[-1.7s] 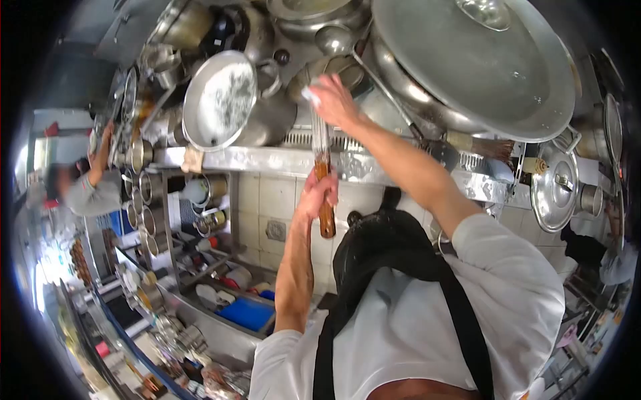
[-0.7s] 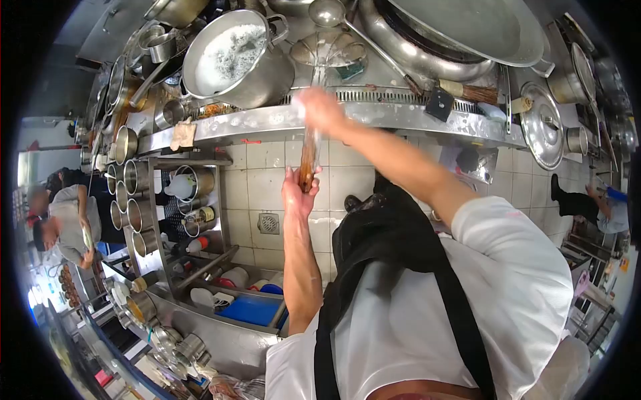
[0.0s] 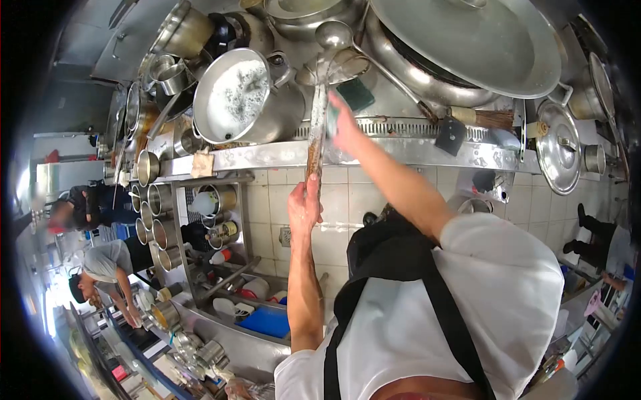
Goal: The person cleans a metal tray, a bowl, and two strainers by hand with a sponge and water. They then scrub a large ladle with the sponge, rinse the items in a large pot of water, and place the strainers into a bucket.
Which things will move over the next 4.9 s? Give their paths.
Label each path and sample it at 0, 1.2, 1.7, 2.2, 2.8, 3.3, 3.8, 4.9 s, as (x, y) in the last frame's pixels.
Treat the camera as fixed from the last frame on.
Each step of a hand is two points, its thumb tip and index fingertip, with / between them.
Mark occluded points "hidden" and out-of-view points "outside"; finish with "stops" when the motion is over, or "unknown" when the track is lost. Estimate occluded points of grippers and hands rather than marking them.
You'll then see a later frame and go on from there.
wire mesh strainer with wooden handle: (332, 70) (321, 133) (339, 77) (329, 93) (350, 92) (308, 122) (246, 112) (189, 114)
blue and green sponge: (332, 120) (223, 94) (319, 106) (327, 44) (314, 59) (287, 68) (252, 55) (185, 151)
left hand: (315, 175)/(316, 189) (332, 185)/(328, 176) (350, 122)/(345, 115) (329, 141)/(326, 127) (331, 91)/(329, 85) (279, 135)/(281, 132) (227, 149)/(225, 140) (168, 178)/(168, 165)
right hand: (329, 107)/(310, 122) (239, 111)/(233, 93) (321, 101)/(308, 91) (323, 55)/(322, 46) (322, 64)/(316, 49) (282, 85)/(280, 63) (256, 85)/(240, 64) (179, 134)/(164, 127)

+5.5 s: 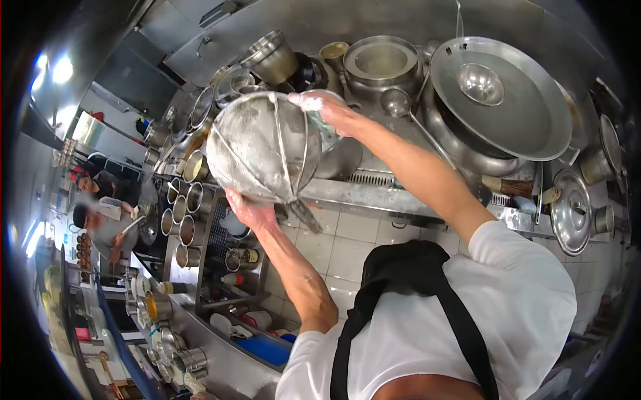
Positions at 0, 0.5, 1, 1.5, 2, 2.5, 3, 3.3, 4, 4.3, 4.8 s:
wire mesh strainer with wooden handle: (264, 147) (243, 77) (356, 187) (368, 186) (366, 195) (368, 201) (361, 195) (352, 193) (353, 208) (360, 201) (336, 229)
blue and green sponge: (316, 112) outside (336, 144) (343, 204) (417, 159) (364, 166) (405, 151) (361, 202) (325, 112) stops
left hand: (232, 191)/(229, 172) (233, 154)/(217, 129) (343, 210)/(339, 198) (341, 211)/(340, 203) (343, 208)/(343, 198) (345, 212)/(345, 200) (358, 226)/(362, 217) (336, 202)/(333, 198) (340, 226)/(325, 209) (347, 223)/(333, 211) (327, 257)/(316, 243)
right hand: (291, 95)/(292, 101) outside (325, 151)/(332, 142) (348, 201)/(342, 195) (401, 159)/(400, 156) (365, 163)/(365, 158) (397, 142)/(405, 143) (364, 200)/(357, 191) (353, 119)/(339, 108) (443, 99)/(439, 95) (319, 118)/(305, 110)

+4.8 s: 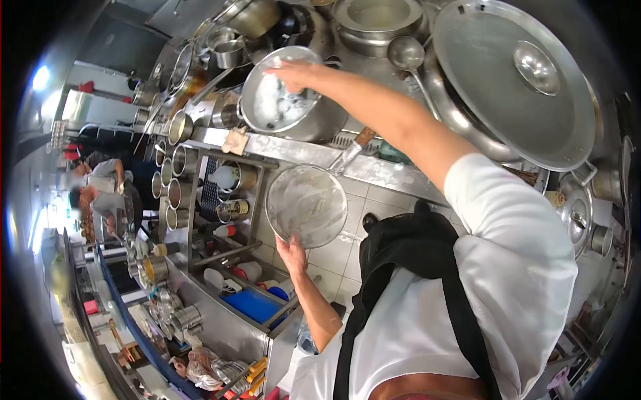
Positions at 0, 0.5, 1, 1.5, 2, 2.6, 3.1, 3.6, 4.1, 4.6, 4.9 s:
wire mesh strainer with wooden handle: (306, 206) (286, 207) (289, 192) (286, 180) (303, 196) (306, 201) (295, 183) (307, 131) (398, 35) (398, 60) (400, 79)
blue and green sponge: (287, 88) (377, 90) (337, 140) (402, 103) (360, 106) (411, 117) (278, 85) (293, 82) (306, 80) stops
small steel bowl: (537, 68) (537, 68) (537, 68) (537, 68) (537, 68) (537, 68) (537, 68) (537, 68) (500, 56) outside outside
left hand: (296, 235)/(285, 220) (273, 232)/(264, 217) (275, 217)/(268, 202) (271, 208)/(265, 194) (291, 217)/(281, 200) (288, 218)/(285, 202) (274, 214)/(270, 197) (260, 122)/(254, 115) outside (384, 23)/(385, 14) (387, 41)/(383, 35)
right hand: (288, 82)/(273, 74) (384, 80)/(380, 82) (339, 141)/(336, 136) (399, 97)/(400, 93) (371, 109)/(374, 96) (387, 132)/(392, 127) (287, 119)/(302, 70) (542, 72)/(542, 80) (509, 71)/(504, 68) outside (412, 3)/(416, 4)

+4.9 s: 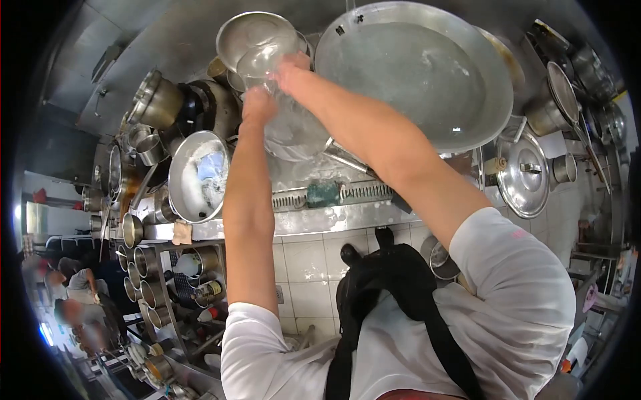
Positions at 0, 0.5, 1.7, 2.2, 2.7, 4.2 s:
wire mesh strainer with wooden handle: (295, 130) (298, 141) (299, 161) (287, 127) (257, 59) (257, 37)
small steel bowl: (257, 44) (415, 39) (322, 47) (396, 60) (333, 6) hidden
left hand: (271, 99)/(267, 93) (277, 115)/(269, 114) (272, 163)/(264, 164) (254, 111)/(251, 106) (227, 30)/(229, 16) (236, 13)/(237, 6)
right hand: (281, 51)/(287, 50) (422, 55)/(442, 46) (339, 39)/(346, 42) (415, 75)/(424, 66) (341, 22)/(336, 20) (349, 10)/(345, 11)

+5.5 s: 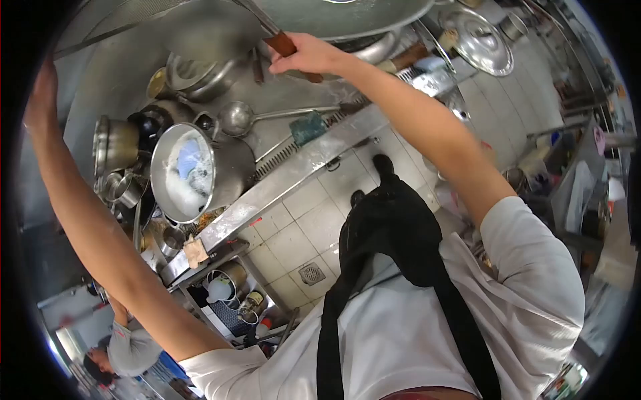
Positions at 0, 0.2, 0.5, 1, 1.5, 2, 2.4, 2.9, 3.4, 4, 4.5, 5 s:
wire mesh strainer with wooden handle: (170, 30) (220, 24) (273, 83) (287, 102) (360, 132) (505, 165) (515, 189) (511, 164) (513, 163) (530, 189) (557, 226) (553, 191)
right hand: (276, 69)/(275, 51) (351, 64)/(360, 62) (389, 106)/(396, 96) (387, 140)/(388, 131) (448, 176)/(451, 169) (512, 211)/(518, 209) (489, 223)/(495, 225) (487, 228)/(491, 226) (484, 229)/(484, 229) (492, 224)/(499, 220) (517, 235)/(518, 233) (511, 235)/(510, 236)

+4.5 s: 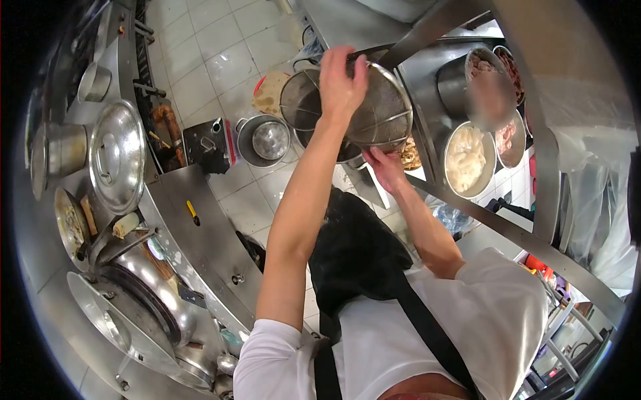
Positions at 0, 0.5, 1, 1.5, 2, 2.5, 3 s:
wire mesh strainer with wooden handle: (376, 105) (296, 107) (296, 107) (296, 107) (296, 107) (347, 132) (361, 213)
left hand: (359, 61)/(348, 55) (297, 158)/(279, 146) (279, 270)/(264, 267) (304, 306)/(294, 304) (280, 176)/(246, 168) (323, 144)/(330, 130) (344, 220)/(361, 213)
right hand: (373, 149)/(371, 139) (368, 159)/(372, 145) (339, 151)/(343, 135) (339, 171)/(344, 162) (339, 167)/(335, 162) (344, 162)/(358, 141) (383, 192)/(372, 184)

